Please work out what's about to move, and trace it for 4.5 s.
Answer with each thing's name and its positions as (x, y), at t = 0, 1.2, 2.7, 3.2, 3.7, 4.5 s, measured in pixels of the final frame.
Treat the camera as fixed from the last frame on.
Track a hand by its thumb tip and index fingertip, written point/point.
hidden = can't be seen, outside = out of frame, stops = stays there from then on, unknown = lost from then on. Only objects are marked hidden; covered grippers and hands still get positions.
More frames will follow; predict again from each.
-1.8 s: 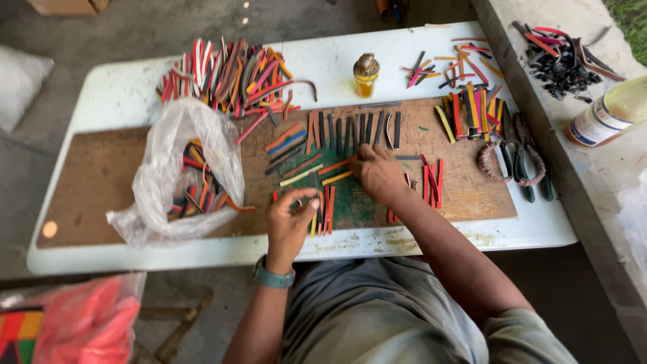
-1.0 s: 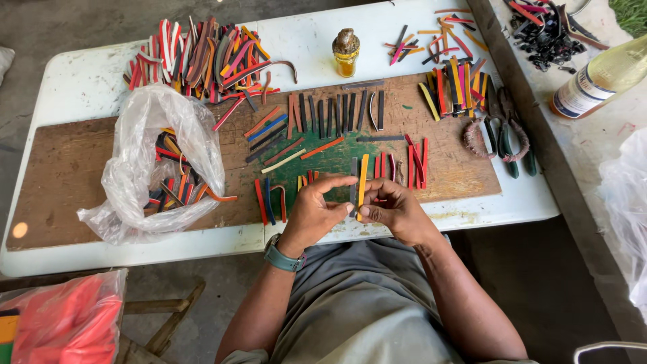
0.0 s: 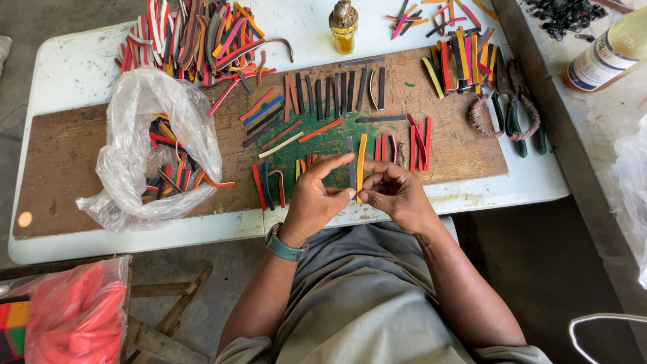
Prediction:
golden yellow strip: (361, 168) (369, 171) (366, 177) (365, 187) (367, 188) (363, 203)
dark gray strip: (352, 168) (353, 169) (359, 176) (359, 187) (361, 188) (359, 203)
left hand: (352, 191)/(353, 154) (353, 194)/(353, 158) (356, 188)/(359, 169) (357, 182)/(355, 154) (359, 179)/(356, 157) (360, 179)/(362, 172)
right hand: (363, 197)/(361, 166) (365, 189)/(364, 186) (369, 188)/(368, 184) (370, 189)/(369, 184) (371, 188)/(370, 184) (371, 182)/(369, 176)

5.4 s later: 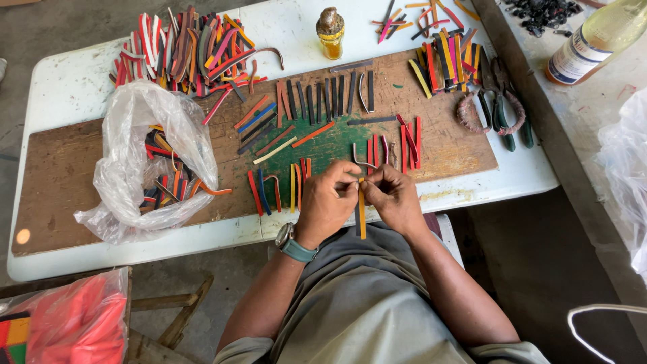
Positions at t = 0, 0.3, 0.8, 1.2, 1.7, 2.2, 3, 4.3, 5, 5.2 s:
golden yellow strip: (362, 207) (362, 200) (368, 194) (372, 177) (367, 168) (345, 176) (350, 166) (366, 166) hidden hidden
dark gray strip: (357, 209) (358, 201) (363, 196) (366, 177) (361, 169) (340, 177) (345, 168) (360, 167) hidden hidden
left hand: (355, 183)/(356, 168) (358, 176)/(355, 157) (361, 175)/(352, 156) (363, 178)/(349, 155) (367, 190)/(355, 166) (346, 184)/(337, 166) (344, 169)/(351, 161) (363, 167)/(358, 169) (289, 154)/(286, 147) (276, 157)/(273, 151)
right hand: (364, 183)/(368, 187) (364, 182)/(366, 183) (367, 181)/(370, 180) (372, 184)/(373, 181) (374, 185)/(374, 176) (365, 200)/(364, 186) (344, 211)/(354, 177) (370, 191)/(372, 183) (448, 62)/(455, 51) (463, 54)/(460, 50)

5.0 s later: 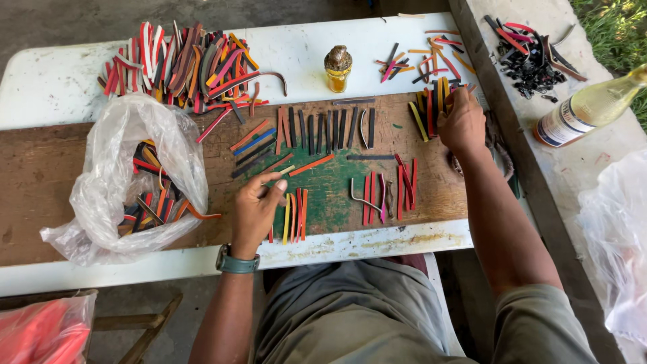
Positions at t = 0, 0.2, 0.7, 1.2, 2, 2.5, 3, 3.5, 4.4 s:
dark gray strip: (370, 157) (370, 157) (373, 154) (326, 187) (269, 216) (287, 210) (308, 206) (316, 202) (345, 209)
orange strip: (298, 213) (298, 213) (298, 213) (298, 213) (298, 213) (317, 224) (338, 220) (335, 193) (350, 191)
left hand: (285, 181)/(282, 173) (271, 182)/(268, 174) (263, 197)/(258, 188) (300, 191)/(289, 170) (277, 211)/(272, 199) (294, 203)/(297, 198) (311, 204)/(313, 196) (316, 208)/(317, 182) (341, 221)/(349, 185)
right hand: (444, 108)/(451, 100) (459, 104)/(456, 99) (393, 150)/(390, 148) (358, 170)/(354, 164) (311, 183)/(309, 174) (341, 221)/(317, 219) (365, 223)/(356, 220) (339, 218)/(334, 203) (355, 216)/(352, 199)

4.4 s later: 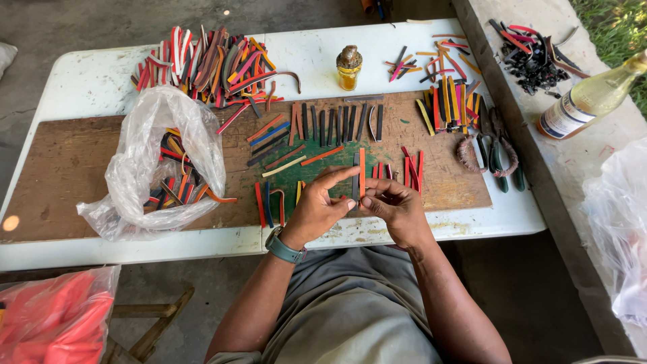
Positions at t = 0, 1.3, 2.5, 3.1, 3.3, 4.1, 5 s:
dark gray strip: (355, 178) (361, 179) (357, 184) (356, 185) (357, 187) (362, 200) (362, 202)
orange strip: (362, 175) (365, 179) (363, 182) (362, 183) (363, 184) (372, 199) (369, 202)
left hand: (352, 201)/(360, 166) (357, 199)/(364, 161) (354, 197)/(348, 170) (356, 197)/(348, 170) (358, 198)/(349, 170) (355, 188)/(356, 177) (362, 201)/(363, 176)
right hand: (366, 200)/(364, 185) (365, 207)/(366, 193) (367, 207)/(370, 195) (366, 207)/(368, 197) stops

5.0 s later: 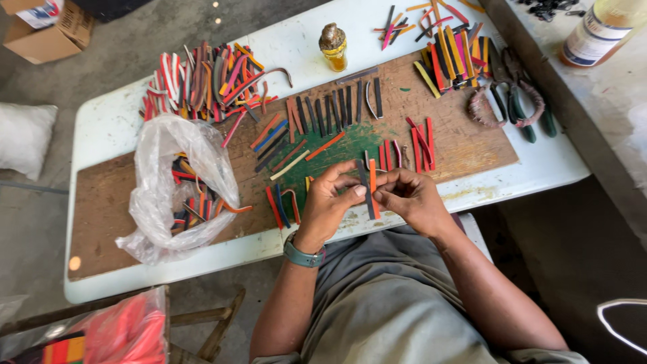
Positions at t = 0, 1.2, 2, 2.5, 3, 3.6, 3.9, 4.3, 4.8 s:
dark gray strip: (366, 189) (368, 201) (367, 204) (363, 215) (368, 217) (371, 211) (372, 213) (377, 214) (380, 199)
orange strip: (374, 188) (374, 201) (371, 203) (369, 216) (373, 216) (376, 210) (376, 214) (381, 214) (385, 197)
left hand: (364, 189)/(361, 162) (364, 186)/(359, 167) (366, 187)/(358, 167) (364, 181)/(359, 166) (367, 188)/(359, 167) (369, 191)/(359, 166) (372, 195)/(360, 173) (373, 193)/(374, 190) (376, 193)/(368, 167)
right hand: (378, 195)/(374, 186) (379, 191)/(377, 188) (377, 190)/(377, 186) (381, 187)/(379, 182) (381, 190)/(380, 186) (382, 194)/(384, 174) (381, 195)/(383, 180) (382, 194)/(381, 194) (387, 197)/(387, 192)

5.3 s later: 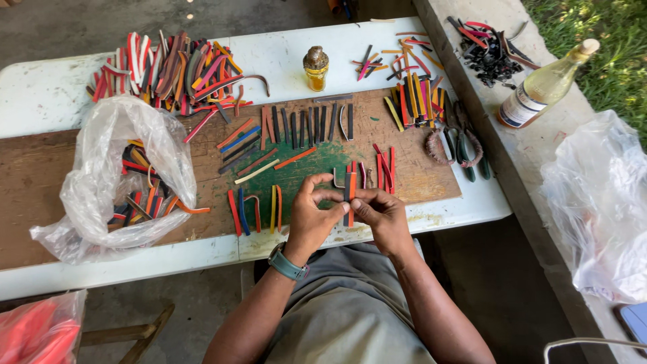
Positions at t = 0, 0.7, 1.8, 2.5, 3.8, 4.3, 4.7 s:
dark gray strip: (347, 199) hidden (381, 107) stops
orange strip: (352, 199) (433, 100) (384, 106) stops
black strip: (350, 121) (350, 121) (322, 164) (256, 198) (248, 205) (248, 206) (258, 200)
yellow strip: (273, 208) (273, 208) (273, 208) (273, 208) (273, 208) (281, 214) (294, 172)
left hand: (348, 206)/(333, 176) (268, 183)/(263, 176) (309, 185)/(296, 157) (266, 209)/(251, 188) (252, 218)/(247, 202) (250, 218)/(235, 199) (260, 210)/(256, 198)
right hand: (357, 203)/(354, 198) (442, 98)/(438, 93) (330, 162)/(325, 138) (383, 172)/(381, 168) (315, 177)/(313, 174) (288, 202)/(281, 201) (296, 185)/(294, 176)

